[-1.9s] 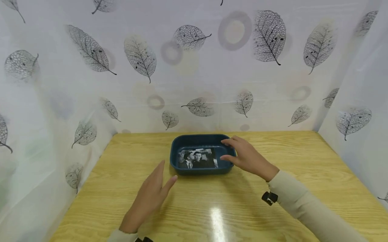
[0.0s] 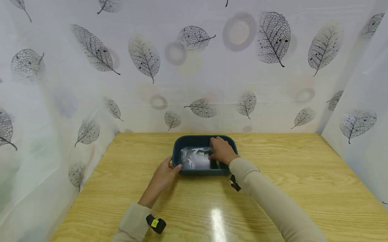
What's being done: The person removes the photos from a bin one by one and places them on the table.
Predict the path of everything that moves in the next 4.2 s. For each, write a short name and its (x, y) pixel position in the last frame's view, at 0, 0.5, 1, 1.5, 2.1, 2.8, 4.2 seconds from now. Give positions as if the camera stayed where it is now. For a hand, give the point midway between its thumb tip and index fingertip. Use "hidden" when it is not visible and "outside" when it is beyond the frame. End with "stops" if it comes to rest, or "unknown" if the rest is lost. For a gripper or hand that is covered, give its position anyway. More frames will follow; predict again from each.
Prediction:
black-and-white photo of two men in suits: (199, 159) (199, 158) (201, 156) (216, 144) (255, 143) (259, 158) (257, 162)
right hand: (209, 153) (210, 150) (211, 145) (227, 133) (267, 134) (269, 148) (267, 155)

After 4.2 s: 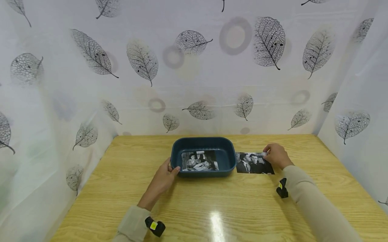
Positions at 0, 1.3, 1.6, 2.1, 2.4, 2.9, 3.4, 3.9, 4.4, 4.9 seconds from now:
black-and-white photo of seated and reclining people: (199, 161) (199, 161) (199, 161) (199, 161) (199, 161) (199, 160) (199, 159) (201, 157) (204, 152) (220, 143)
right hand: (264, 156) (221, 133) (210, 147) (208, 157) (208, 159) (209, 157) (210, 156) (211, 150) (217, 143) (233, 134)

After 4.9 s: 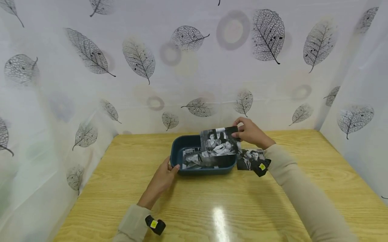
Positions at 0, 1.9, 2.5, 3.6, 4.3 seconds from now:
black-and-white photo of seated and reclining people: (219, 141) (297, 160) (295, 162) (285, 165) (285, 165)
right hand: (233, 131) (310, 151) (307, 154) (305, 149) (248, 118)

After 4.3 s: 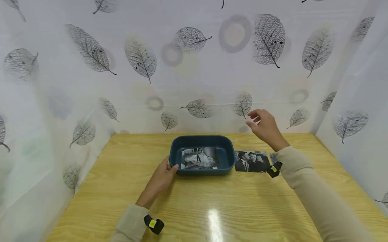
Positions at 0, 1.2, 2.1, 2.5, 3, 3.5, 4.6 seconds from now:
black-and-white photo of a woman in a gown: (198, 159) (198, 159) (198, 159) (198, 157) (199, 155) (207, 150) (250, 161)
right hand: (248, 120) (206, 153) (209, 157) (209, 153) (213, 145) (217, 138) (262, 150)

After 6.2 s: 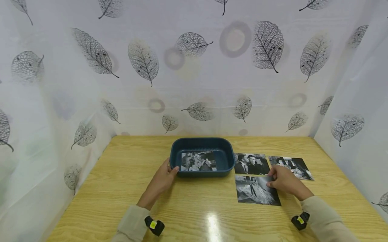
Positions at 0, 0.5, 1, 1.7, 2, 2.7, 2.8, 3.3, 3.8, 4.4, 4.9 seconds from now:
black-and-white photo of a group in light clothing: (198, 161) (198, 161) (198, 161) (198, 161) (198, 161) (199, 161) (199, 161) (199, 160) (200, 159) (203, 155) (217, 148)
right hand: (268, 181) (268, 181) (266, 177) (229, 142) (211, 147) (208, 160) (209, 161) (209, 158) (212, 152) (215, 147) (232, 140)

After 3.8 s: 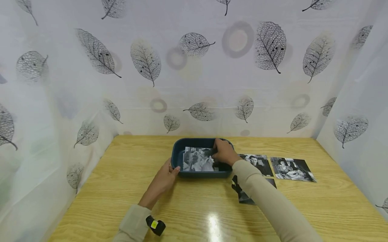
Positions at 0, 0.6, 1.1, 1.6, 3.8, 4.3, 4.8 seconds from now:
black-and-white photo of a group in light clothing: (201, 159) (204, 156) (219, 148) (251, 152) (303, 196) stops
right hand: (213, 153) (217, 147) (233, 141) (266, 144) (315, 187) (301, 163) (248, 138)

